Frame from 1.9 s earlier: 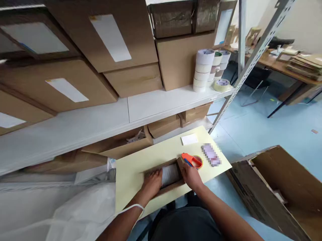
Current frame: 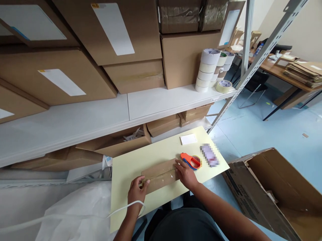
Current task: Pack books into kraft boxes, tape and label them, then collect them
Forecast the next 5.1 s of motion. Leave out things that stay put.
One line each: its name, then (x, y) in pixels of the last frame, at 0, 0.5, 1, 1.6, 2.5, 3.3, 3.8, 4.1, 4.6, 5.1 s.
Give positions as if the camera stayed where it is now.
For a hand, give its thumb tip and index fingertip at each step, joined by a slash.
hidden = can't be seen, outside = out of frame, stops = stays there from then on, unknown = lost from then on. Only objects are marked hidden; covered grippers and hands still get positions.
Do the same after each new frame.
orange and blue tape dispenser: (191, 161) (189, 160) (172, 169) (164, 176) (162, 177) (160, 176) (161, 177) (160, 178) (160, 176) (188, 164)
left hand: (148, 180)/(144, 178) (148, 178)/(144, 177) (147, 178)/(145, 177) (146, 180)/(145, 178) (146, 182)/(149, 182) (136, 182)/(138, 184) (141, 184)/(142, 181) (150, 189)/(141, 179) (161, 187)/(151, 168) (160, 186)/(151, 167)
right hand: (177, 170)/(172, 166) (190, 168)/(188, 165) (180, 167)/(179, 168) (169, 171)/(170, 172) (167, 173)/(170, 173) (163, 173)/(168, 171) (162, 175)/(168, 172) (161, 176)/(168, 173) (157, 176)/(167, 170) (188, 165)/(193, 162)

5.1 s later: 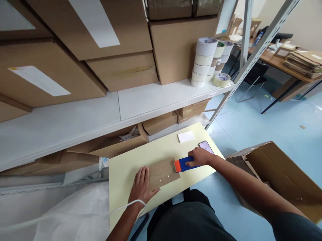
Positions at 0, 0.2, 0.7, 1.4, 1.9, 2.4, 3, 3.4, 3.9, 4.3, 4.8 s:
small kraft box: (161, 174) (161, 174) (160, 174) (162, 174) (161, 175) (159, 174) (157, 172) (152, 179) (154, 176) (157, 172) (159, 167)
orange and blue tape dispenser: (186, 163) (187, 164) (195, 162) (188, 165) (191, 157) (192, 158) (192, 158) (191, 157) (191, 158) (185, 164) (182, 182)
left hand: (158, 186)/(148, 168) (162, 185)/(154, 166) (175, 179)/(174, 161) (173, 178)/(178, 166) (175, 180)/(179, 168) (177, 176)/(177, 158) (150, 184)/(140, 173) (137, 188)/(139, 191) unknown
right hand: (186, 165)/(191, 161) (189, 164)/(192, 161) (196, 162)/(198, 160) (186, 166)/(189, 164) (192, 164)/(191, 160) (181, 180)/(176, 164) (175, 169)/(172, 160) (180, 165)/(179, 157) (192, 163)/(192, 162) (188, 170)/(187, 172) (190, 191)/(187, 181)

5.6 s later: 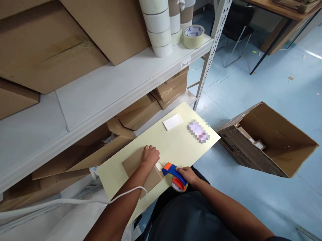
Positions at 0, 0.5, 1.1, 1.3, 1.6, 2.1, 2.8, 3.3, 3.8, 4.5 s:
small kraft box: (142, 170) (142, 172) (143, 173) (142, 173) (142, 173) (142, 177) (141, 176) (140, 177) (139, 179) (138, 174)
orange and blue tape dispenser: (175, 176) (174, 178) (177, 176) (177, 176) (181, 180) (184, 184) (182, 172) (174, 172) (177, 181) (179, 173)
left hand: (159, 155)/(157, 156) (155, 156)/(156, 154) (159, 177)/(157, 167) (159, 174)/(157, 166) (159, 172)/(156, 164) (156, 167)/(153, 163) (161, 168)/(155, 164) (156, 160)/(150, 160) (152, 159)/(149, 152) (156, 159)/(154, 150)
right hand: (176, 167)/(177, 177) (175, 168)/(176, 175) (177, 164)/(175, 169) (178, 166)/(175, 170) (181, 169)/(179, 175) (184, 173)/(181, 179) (182, 161)/(179, 167) (177, 163)/(172, 168) (178, 169)/(175, 174) (180, 163)/(177, 169)

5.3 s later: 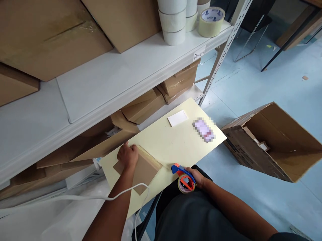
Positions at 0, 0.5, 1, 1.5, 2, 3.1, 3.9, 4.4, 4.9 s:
small kraft box: (139, 169) (141, 165) (143, 163) (140, 168) (146, 158) (145, 157) (139, 168) stops
orange and blue tape dispenser: (184, 178) (185, 175) (181, 162) (183, 173) (176, 164) (167, 189) (179, 138) (136, 80) (104, 70)
left hand: (134, 145)/(129, 142) (162, 161)/(162, 149) (152, 142)/(152, 140) (155, 151)/(154, 144) (149, 137)/(150, 135) (141, 137)/(142, 135) (115, 160)/(117, 154) (117, 192)/(117, 184) (117, 190)/(117, 183)
right hand: (185, 167)/(182, 172) (186, 164)/(183, 169) (183, 154)/(180, 159) (184, 163)/(182, 168) (180, 155)/(176, 160) (164, 181)/(170, 183) (183, 146)/(180, 143) (140, 103)/(138, 91) (106, 80)/(98, 67)

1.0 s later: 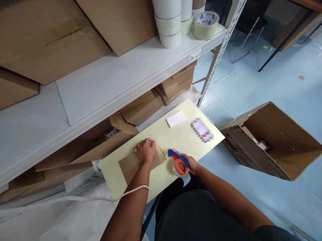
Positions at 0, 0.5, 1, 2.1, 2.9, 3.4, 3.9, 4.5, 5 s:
small kraft box: (142, 164) (138, 170) (145, 160) (144, 159) (138, 169) (138, 172) (139, 171) (143, 176) (145, 171)
orange and blue tape dispenser: (179, 163) (182, 174) (174, 164) (165, 190) (178, 139) (133, 82) (102, 73) (105, 72) (105, 72)
left hand: (150, 143)/(150, 142) (153, 152)/(152, 146) (148, 138)/(149, 136) (139, 138)/(140, 136) (113, 162)/(115, 156) (116, 194)/(115, 186) (116, 192)/(116, 185) (125, 184)/(125, 179) (127, 181)/(125, 177)
right hand: (182, 154)/(179, 160) (183, 164)/(181, 168) (178, 156)/(175, 161) (163, 182)/(169, 184) (181, 147)/(179, 144) (137, 105)/(135, 93) (104, 82)/(96, 70) (156, 179)/(150, 163) (158, 170)/(161, 153)

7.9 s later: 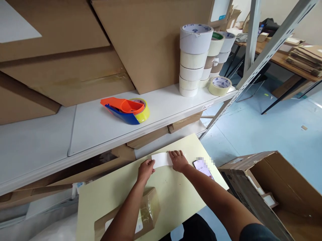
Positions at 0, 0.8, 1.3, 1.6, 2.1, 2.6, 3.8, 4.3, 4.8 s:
white label sheet: (161, 159) (161, 160) (162, 164) (162, 165) (160, 167) (131, 183) outside outside outside
left hand: (153, 160)/(154, 163) (154, 159)/(154, 168) (155, 169)/(156, 174) (155, 170)/(157, 174) (151, 173)/(152, 178) (121, 193)/(121, 199) outside outside outside
right hand: (174, 165)/(168, 151) (169, 151)/(170, 144) (169, 152)/(170, 144) (169, 152)/(170, 144) (169, 152)/(171, 144) (166, 155)/(166, 147) outside outside outside

